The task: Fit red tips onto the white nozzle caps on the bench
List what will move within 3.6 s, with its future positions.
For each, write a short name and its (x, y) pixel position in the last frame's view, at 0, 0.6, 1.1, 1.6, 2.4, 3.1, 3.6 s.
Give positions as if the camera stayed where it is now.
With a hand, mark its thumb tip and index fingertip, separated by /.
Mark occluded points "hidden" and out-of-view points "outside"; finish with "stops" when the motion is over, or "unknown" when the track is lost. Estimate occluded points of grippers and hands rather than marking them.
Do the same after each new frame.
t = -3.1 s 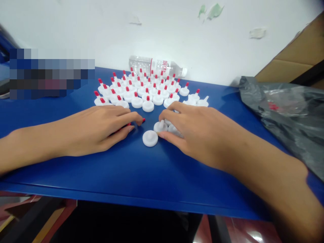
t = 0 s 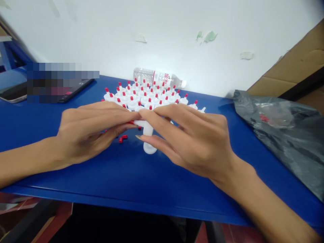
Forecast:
white nozzle cap: (147, 128) (145, 132) (183, 109) (189, 117) hidden hidden hidden
small red tip: hidden (131, 125) (171, 107) (184, 113) hidden hidden hidden
right hand: (151, 132)/(141, 116) (149, 132)/(142, 125) (180, 108)/(180, 105) (188, 115)/(190, 116) (165, 117)/(171, 119) (165, 122)/(165, 120) (171, 117)/(171, 117)

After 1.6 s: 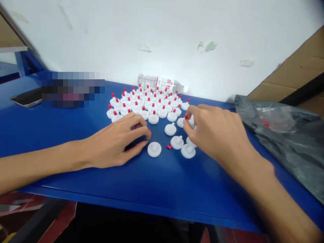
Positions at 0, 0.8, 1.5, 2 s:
left hand: (144, 142)/(148, 141) (144, 136)/(130, 146) (143, 136)/(127, 146) (143, 136)/(125, 147)
right hand: (190, 119)/(192, 120) (169, 121)/(174, 124) (168, 126)/(168, 124) (174, 122)/(174, 121)

